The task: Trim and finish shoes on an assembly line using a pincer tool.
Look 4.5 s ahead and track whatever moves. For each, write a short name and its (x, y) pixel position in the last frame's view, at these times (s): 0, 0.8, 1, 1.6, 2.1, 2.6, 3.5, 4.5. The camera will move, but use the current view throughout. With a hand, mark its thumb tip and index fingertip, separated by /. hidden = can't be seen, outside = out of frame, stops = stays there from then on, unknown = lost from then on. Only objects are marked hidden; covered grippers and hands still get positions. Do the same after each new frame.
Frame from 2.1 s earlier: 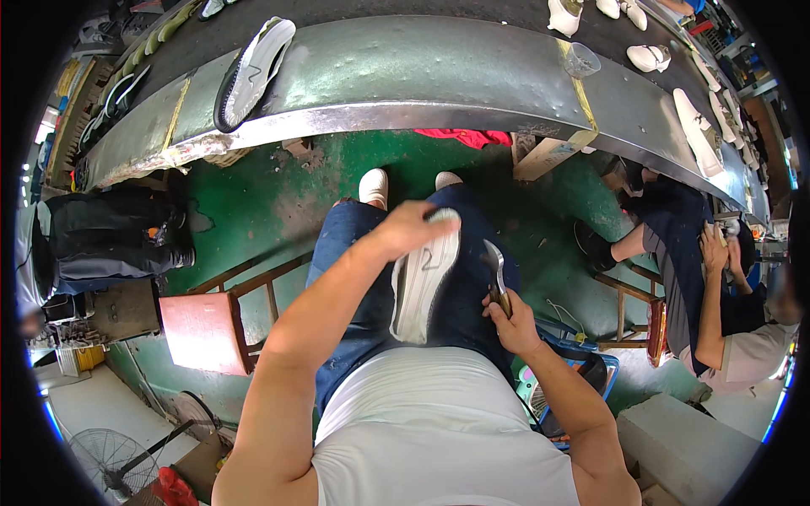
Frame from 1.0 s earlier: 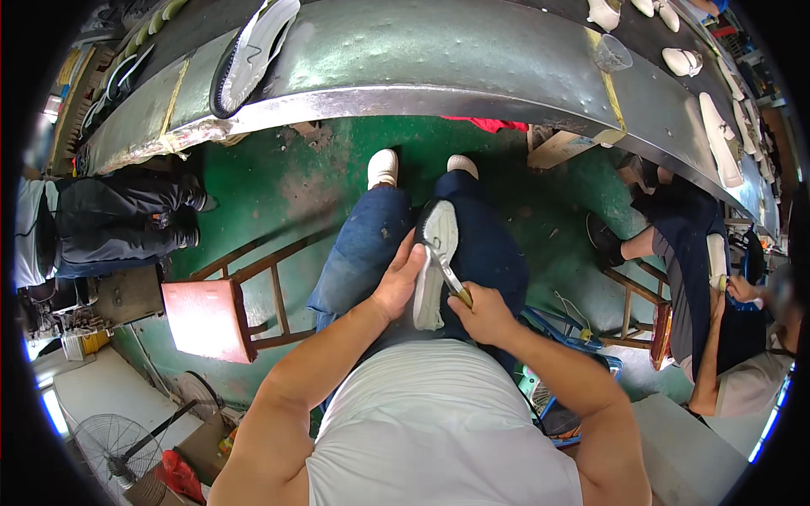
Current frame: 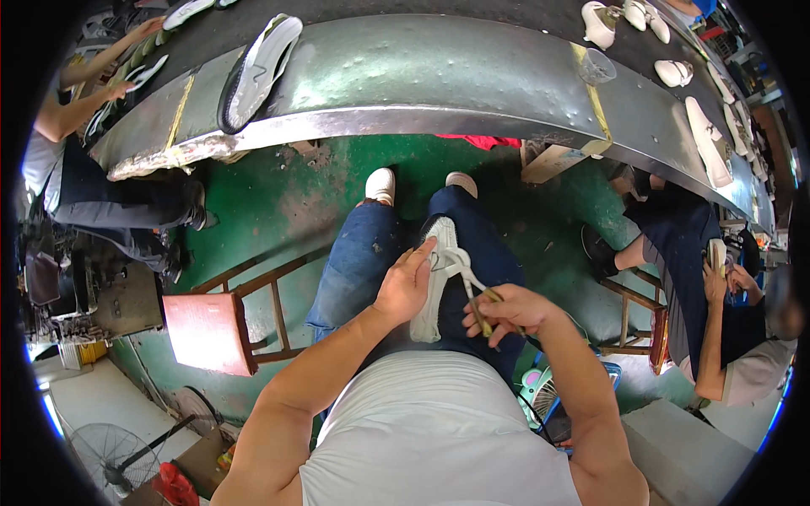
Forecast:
black shoe with white insole bottom: (433, 281) (431, 280) (430, 279) (430, 278) (443, 278) (443, 280) outside outside
black shoe with white insole bottom: (259, 71) (259, 71) (259, 71) (259, 71) (259, 71) (259, 71) (259, 71) (272, 118)
metal lasting pincers: (472, 287) (465, 262) (468, 299) (449, 311) (466, 328) (471, 338) (478, 282) (484, 279)
left hand: (426, 264)/(434, 239) (433, 262)/(424, 239) (439, 268)/(435, 254) (435, 267)/(428, 256) (439, 294)/(421, 254) (434, 319)/(409, 273) outside (282, 50)/(291, 42)
right hand: (475, 298)/(471, 312) (468, 280)/(477, 285) (486, 325)/(484, 311) (464, 325)/(467, 314) (484, 346)/(493, 343) (494, 356)/(500, 350) (483, 292)/(476, 305) (488, 291)/(479, 305)

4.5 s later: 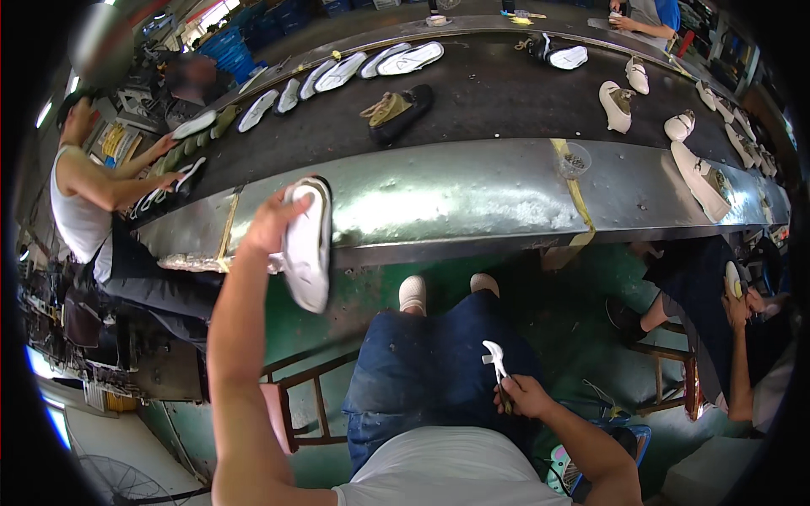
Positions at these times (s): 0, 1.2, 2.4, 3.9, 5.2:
black shoe with white insole bottom: (308, 243) (440, 365) (457, 407) (470, 368) (473, 363)
metal lasting pincers: (500, 371) (457, 358) (467, 395) (505, 381) (479, 367)
left hand: (309, 197)/(315, 185) (420, 339)/(417, 317) (447, 435)/(441, 384) (454, 401)/(445, 364) (445, 374)/(441, 350)
right hand: (503, 380)/(497, 393) (450, 371)/(456, 364) (452, 435)/(464, 388) (508, 409)/(512, 396) (493, 386)/(495, 371)

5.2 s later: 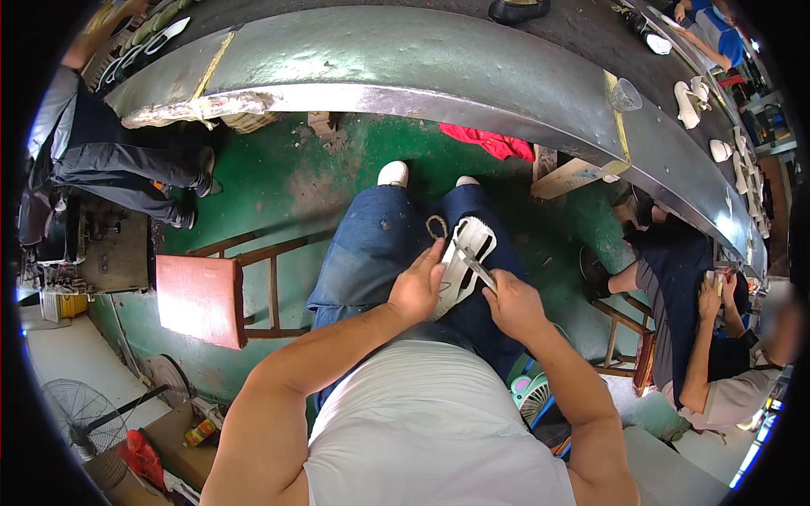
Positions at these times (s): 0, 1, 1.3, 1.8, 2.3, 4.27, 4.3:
black shoe with white insole bottom: (459, 266) (456, 269) (458, 269) (465, 242) (453, 274) stops
metal lasting pincers: (477, 268) (480, 252) (467, 282) (518, 289) (487, 288) (476, 253) (477, 254)
left hand: (441, 268)/(440, 239) (439, 281)/(427, 260) (441, 316)/(430, 255) (474, 243)/(464, 198) (451, 264)/(441, 247) (468, 265)/(439, 240) (469, 266)/(440, 240)
right hand: (489, 293)/(493, 277) (482, 276)/(492, 280) (475, 301)/(483, 303) (504, 311)/(501, 302) (494, 320)/(494, 311) (485, 269)/(496, 278) (484, 270)/(494, 279)

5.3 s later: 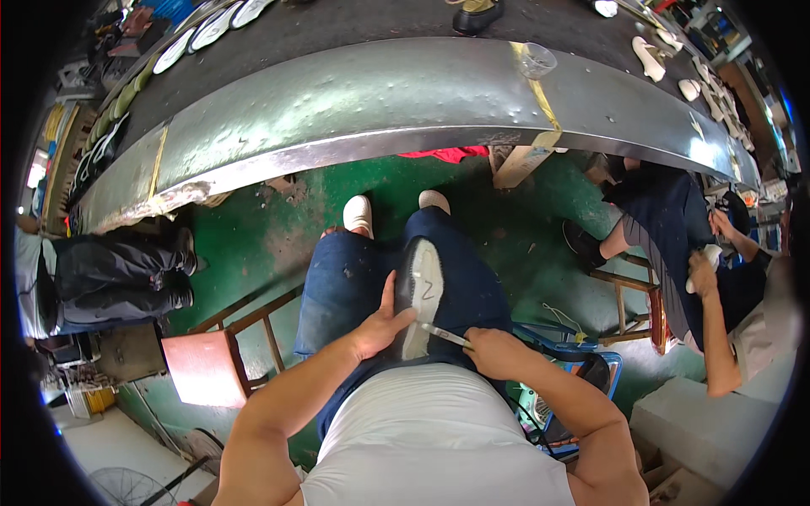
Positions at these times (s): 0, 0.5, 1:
black shoe with white insole bottom: (418, 299) (421, 295) (406, 280)
metal lasting pincers: (447, 335) (452, 346) (472, 267)
left hand: (419, 311)/(397, 274) (417, 333)/(389, 286) (401, 314)/(390, 268)
right hand: (465, 352)/(472, 345) (474, 359)/(479, 355) (482, 256)/(464, 284)

